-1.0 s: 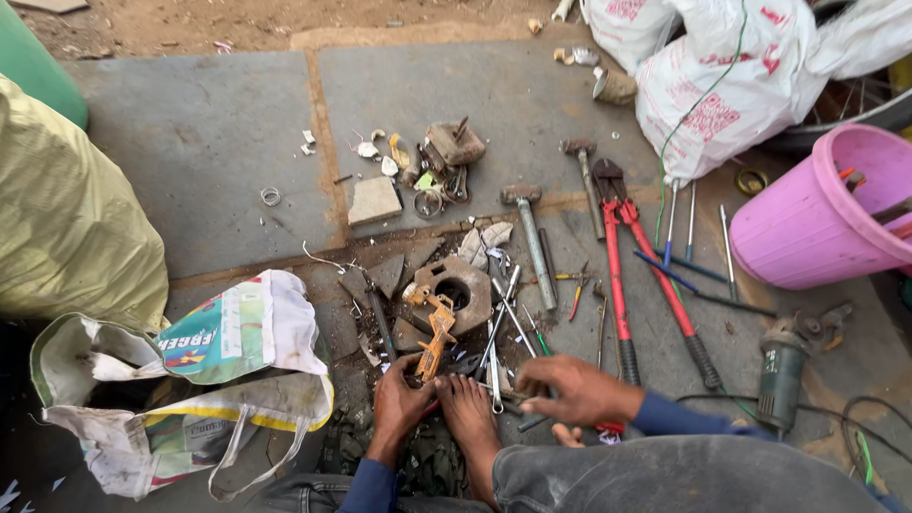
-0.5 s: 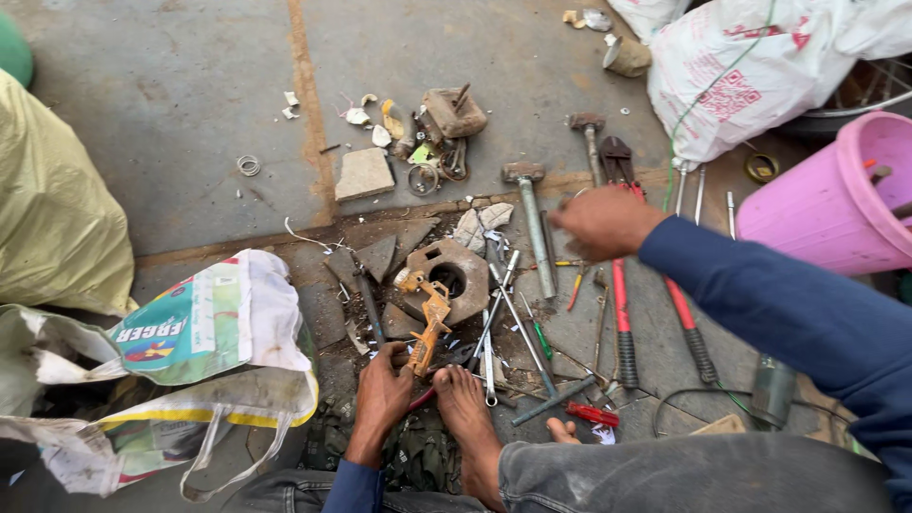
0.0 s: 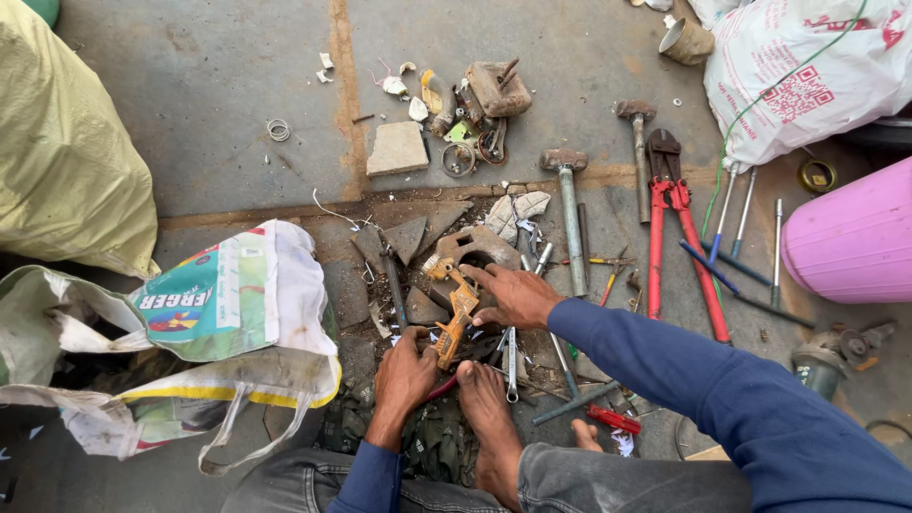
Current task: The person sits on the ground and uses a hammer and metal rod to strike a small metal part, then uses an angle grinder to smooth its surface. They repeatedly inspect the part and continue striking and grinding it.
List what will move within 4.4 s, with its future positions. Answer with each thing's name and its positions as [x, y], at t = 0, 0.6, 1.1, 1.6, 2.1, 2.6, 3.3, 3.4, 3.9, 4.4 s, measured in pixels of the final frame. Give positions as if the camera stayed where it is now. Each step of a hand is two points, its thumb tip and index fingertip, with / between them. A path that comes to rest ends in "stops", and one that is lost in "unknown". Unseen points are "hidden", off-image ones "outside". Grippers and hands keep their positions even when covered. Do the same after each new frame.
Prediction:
orange rusty metal part: [457, 315] [459, 315] [457, 317] [456, 312] [480, 284] [474, 270] [474, 270] [474, 270] hidden hidden
dark metal rod with flattened head: [395, 288] [392, 273] [379, 270] [382, 273] [387, 269] [443, 260] [487, 236] [489, 237] [521, 242] [531, 234]
left hand: [427, 347]/[420, 331] [411, 307]/[389, 301] [394, 277]/[375, 277] [395, 275]/[378, 275] [402, 271]/[384, 267] [460, 267]/[447, 255] [505, 251]/[482, 246] [507, 251]/[484, 247] [526, 259]/[516, 248] [534, 254]/[516, 251]
right hand: [477, 325]/[465, 263] [479, 324]/[464, 265] [471, 324]/[462, 267] [470, 328]/[463, 263] [491, 304]/[504, 239] [597, 311]/[571, 252] [589, 337]/[574, 285] [589, 338]/[574, 286] [584, 340]/[570, 292] [593, 326]/[585, 284]

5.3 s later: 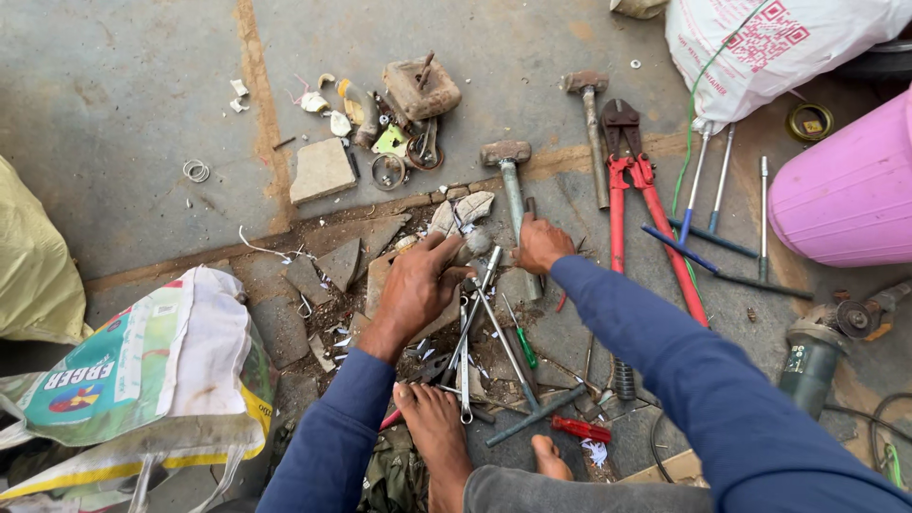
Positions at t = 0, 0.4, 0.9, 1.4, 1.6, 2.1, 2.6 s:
dark metal rod with flattened head: [473, 248] [467, 241] [458, 230] [462, 223] [458, 220] [455, 234] [441, 251]
hammer with grey-green metal handle: [513, 202] [521, 196] [568, 268] [724, 296] [774, 344] [581, 332] [539, 282]
left hand: [469, 268]/[458, 257] [461, 267]/[457, 242] [473, 249]/[463, 214] [466, 251]/[464, 214] [467, 248]/[460, 221] [457, 259]/[454, 244] [453, 265]/[454, 248]
right hand: [513, 251]/[529, 224] [512, 222]/[519, 226] [572, 290]/[576, 299] [705, 341]/[708, 340] [714, 414]/[710, 371] [562, 352]/[556, 338] [537, 295]/[546, 287]

